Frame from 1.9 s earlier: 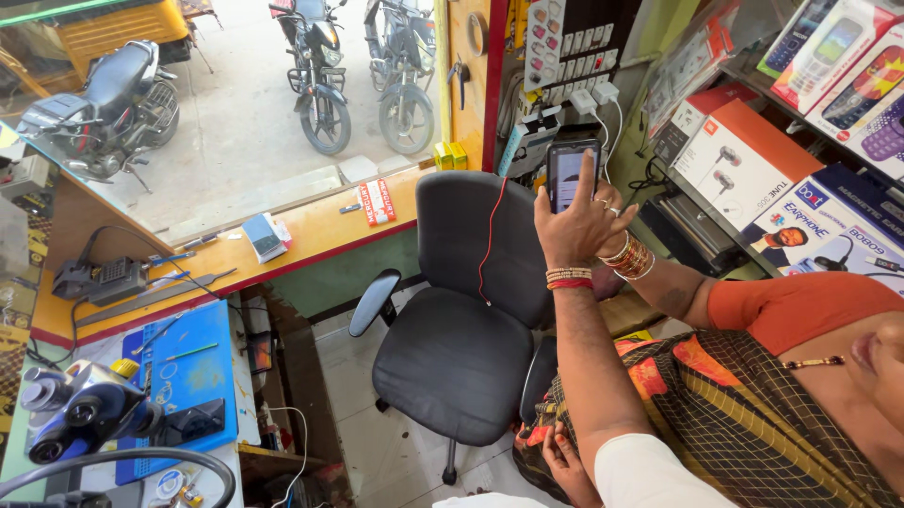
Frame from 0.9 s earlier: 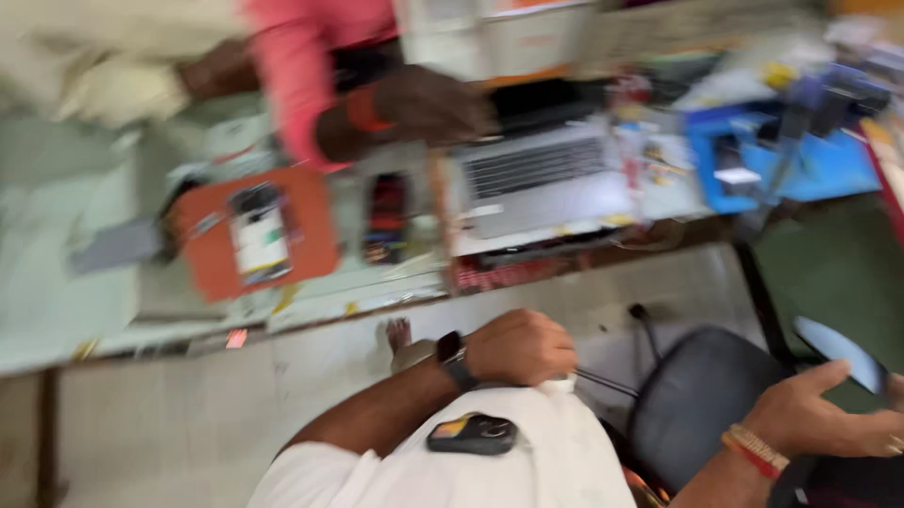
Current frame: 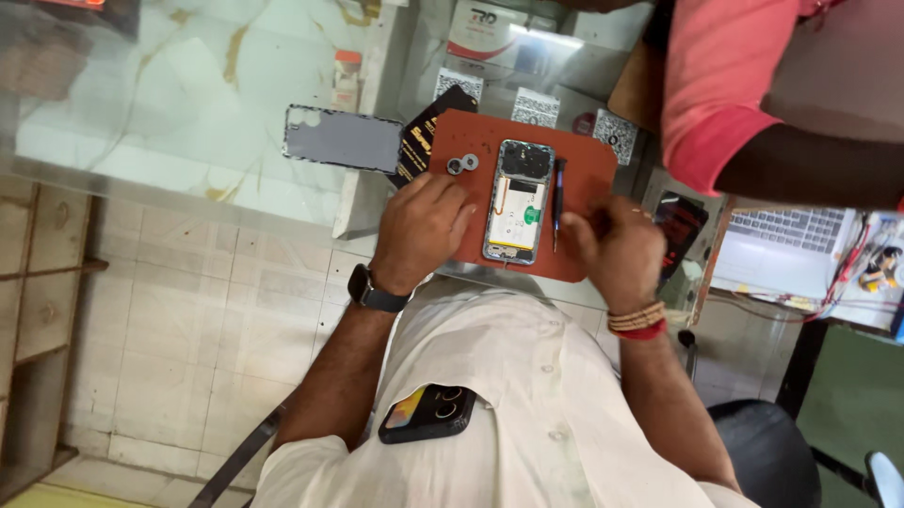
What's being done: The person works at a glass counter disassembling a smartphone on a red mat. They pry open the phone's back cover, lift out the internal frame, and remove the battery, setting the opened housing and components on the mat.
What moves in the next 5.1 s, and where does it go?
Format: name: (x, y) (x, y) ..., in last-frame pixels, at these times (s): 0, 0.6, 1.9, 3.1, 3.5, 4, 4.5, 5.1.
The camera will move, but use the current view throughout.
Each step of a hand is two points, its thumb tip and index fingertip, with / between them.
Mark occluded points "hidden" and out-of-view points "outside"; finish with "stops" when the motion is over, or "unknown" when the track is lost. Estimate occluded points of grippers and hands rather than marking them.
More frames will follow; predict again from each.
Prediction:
small dark precision screwdriver: (558, 202) (588, 194) (580, 188) (583, 256) (573, 251) (581, 242) (586, 247) (572, 241)
left hand: (471, 208)/(463, 200) (412, 202)/(409, 186) (476, 251)/(488, 199) (490, 253)/(500, 217) (491, 254)/(502, 216) (493, 253)/(504, 216) (492, 252)/(504, 215) (498, 223)/(531, 208)
right hand: (572, 217)/(597, 213) (584, 218)/(601, 195) (567, 217)/(577, 168) (567, 250)/(606, 238) (575, 248)/(583, 223) (580, 242)/(584, 219) (579, 248)/(593, 219) (577, 252)/(579, 222)

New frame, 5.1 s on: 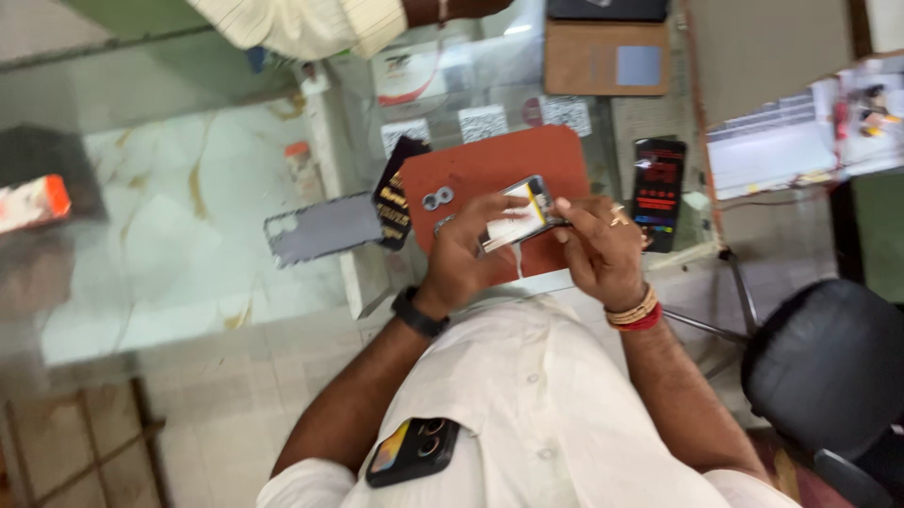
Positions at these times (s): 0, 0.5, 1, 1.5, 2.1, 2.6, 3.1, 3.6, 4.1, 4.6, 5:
small dark precision screwdriver: (564, 220) (568, 218) (576, 217) (588, 210) (595, 182) (582, 194) (567, 204) (556, 193) (547, 187) (548, 189) (562, 187)
left hand: (488, 236)/(512, 208) (503, 220)/(506, 203) (530, 240)/(539, 221) (530, 244)/(543, 230) (502, 206)/(503, 200) (460, 192)/(463, 178) (511, 241)/(503, 214) (505, 254)/(486, 207) (497, 248)/(473, 226) (504, 254)/(484, 216) (507, 256)/(485, 220)
right hand: (573, 228)/(561, 201) (578, 219)/(565, 201) (575, 222)/(575, 197) (592, 212)/(600, 179) (593, 190)/(624, 148) (580, 196)/(593, 163) (556, 214)/(571, 187) (573, 188)/(556, 177) (566, 189)/(543, 169) (559, 193)/(543, 170) (578, 197)/(555, 169)

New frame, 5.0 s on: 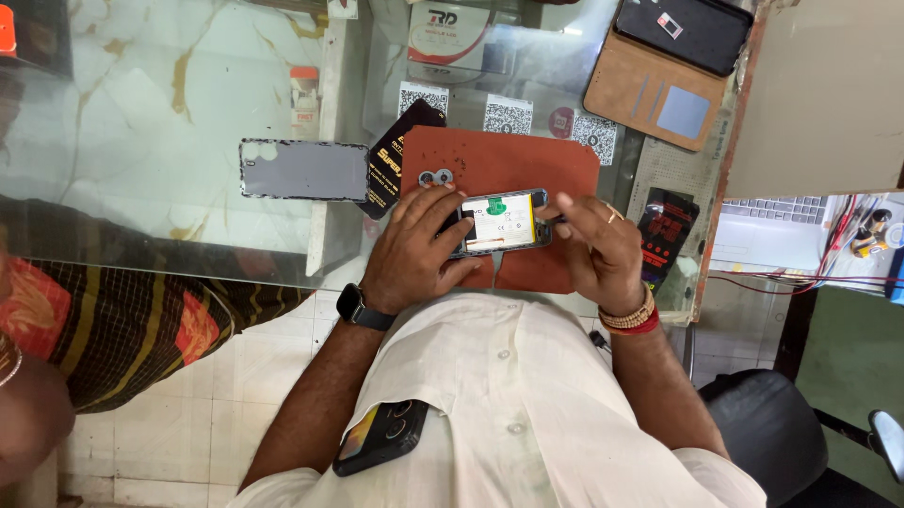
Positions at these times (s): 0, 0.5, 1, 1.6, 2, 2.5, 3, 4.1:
small dark precision screwdriver: (557, 219) (550, 221) (544, 213) (554, 228) (550, 224) (553, 235) (570, 211) (575, 220)
folded banknote: hidden (699, 107) (699, 107) (699, 107) (710, 129) (634, 124) (190, 225) hidden
left hand: (479, 267)/(469, 223) (473, 264)/(466, 222) (479, 256)/(471, 216) (566, 180)/(575, 168) (636, 147)/(642, 137) (577, 133)/(584, 124) (202, 212)/(212, 209) (267, 192)/(260, 188)
right hand: (569, 233)/(555, 200) (554, 231)/(552, 204) (540, 234)/(536, 212) (558, 236)/(561, 218) (554, 240)/(553, 226) (537, 241)/(559, 220) (555, 213)/(574, 195) (571, 220)/(579, 197)

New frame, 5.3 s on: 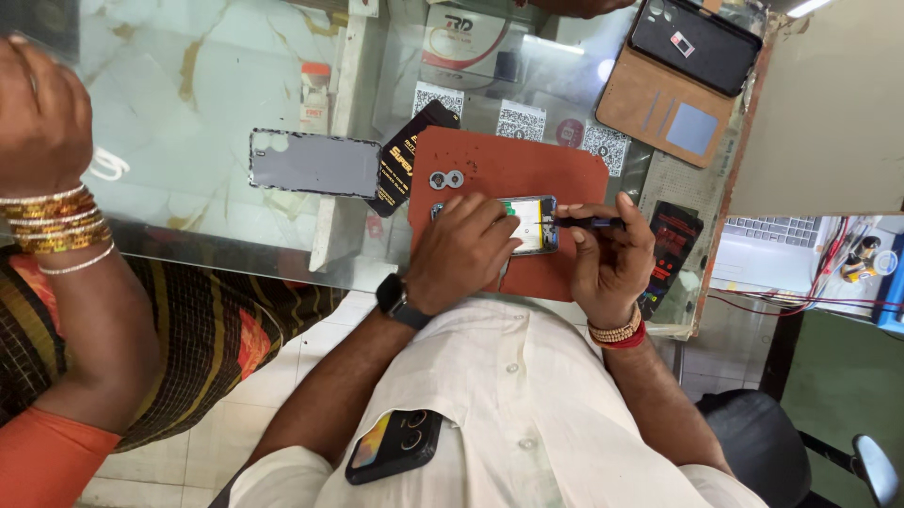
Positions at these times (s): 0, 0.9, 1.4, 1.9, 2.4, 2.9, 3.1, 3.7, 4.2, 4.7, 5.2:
small dark precision screwdriver: (588, 222) (582, 220) (583, 218) (562, 218) (563, 218) (561, 213) (564, 211) (580, 213) (598, 204) (600, 208) (584, 202)
left hand: (517, 247)/(515, 227) (488, 217)/(490, 204) (451, 233)/(451, 211) (458, 233)/(454, 207) (487, 256)/(481, 220) (520, 270)/(532, 223) (522, 274)/(537, 224) (527, 257)/(528, 226) (538, 217)/(533, 219) (538, 225)/(538, 218) (473, 180)/(483, 166)
right hand: (581, 225)/(620, 194) (574, 220)/(599, 193) (575, 216)/(599, 192) (568, 220)/(567, 198) (580, 212)/(566, 195) (575, 217)/(567, 186) (570, 220)/(569, 185) (577, 217)/(592, 182) (595, 204)/(621, 171) (597, 208)/(625, 174) (576, 203)/(598, 170)

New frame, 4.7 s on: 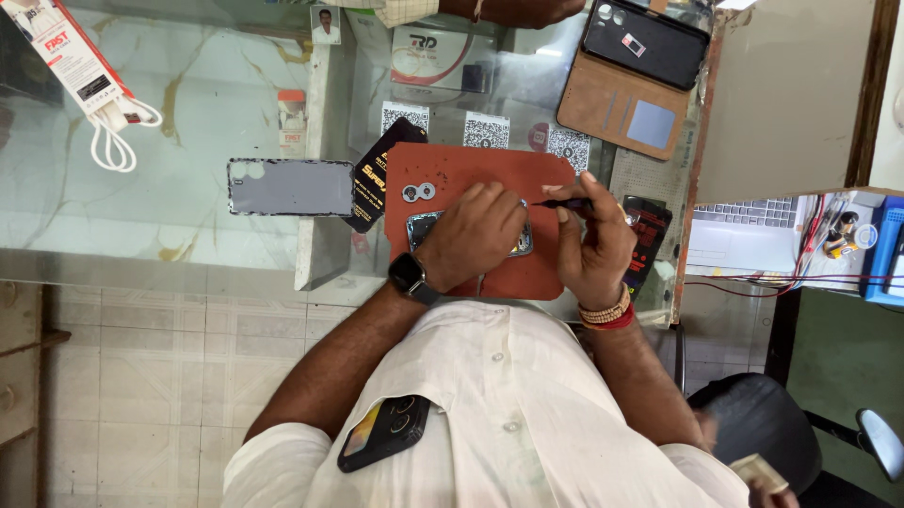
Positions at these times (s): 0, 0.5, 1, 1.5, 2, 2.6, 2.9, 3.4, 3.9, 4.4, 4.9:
small dark precision screwdriver: (568, 203) (552, 199) (530, 204) (525, 202) (528, 192) (526, 201) (520, 200) (522, 196) (520, 198) (547, 194) (560, 200)
left hand: (514, 225)/(513, 218) (448, 187)/(457, 173) (484, 231)/(483, 213) (503, 266)/(500, 217) (504, 270)/(511, 217) (503, 274)/(509, 214) (501, 274)/(503, 211) (502, 273)/(505, 210) (499, 271)/(501, 210) (496, 228)/(494, 198) (460, 200)/(470, 183)
right hand: (566, 204)/(585, 169) (546, 201)/(560, 167) (530, 205)/(535, 180) (534, 204)/(520, 178) (533, 204)/(519, 171) (531, 206)/(519, 179) (538, 207)/(517, 178) (524, 209)/(515, 176) (524, 212)/(517, 175) (540, 201)/(558, 160) (551, 204)/(578, 167)

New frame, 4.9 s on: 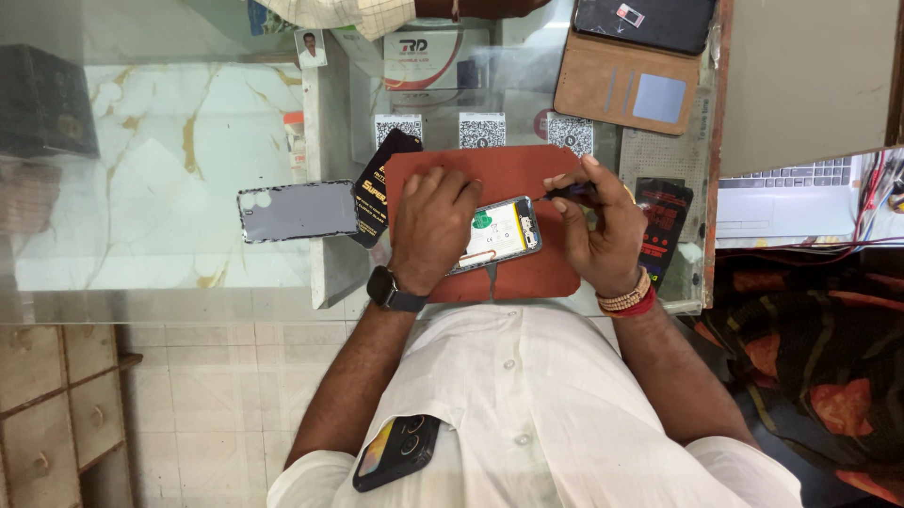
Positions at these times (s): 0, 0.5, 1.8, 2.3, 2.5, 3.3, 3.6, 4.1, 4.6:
small dark precision screwdriver: (571, 190) (546, 201) (531, 197) (532, 196) (527, 199) (528, 198) (531, 196) (559, 186) (571, 199)
left hand: (468, 202)/(476, 182) (489, 236)/(483, 215) (470, 264)/(450, 225) (469, 263)/(449, 223) (471, 265)/(449, 226) (472, 266)/(452, 227) (477, 266)/(461, 228) (521, 218)/(516, 202) (487, 196)/(492, 188)
right hand: (563, 195)/(586, 154) (540, 208)/(550, 173) (551, 201)/(525, 171) (542, 202)/(522, 168) (542, 207)/(517, 173) (536, 204)/(528, 167) (531, 203)/(523, 167) (557, 191)/(563, 153) (565, 203)/(584, 160)

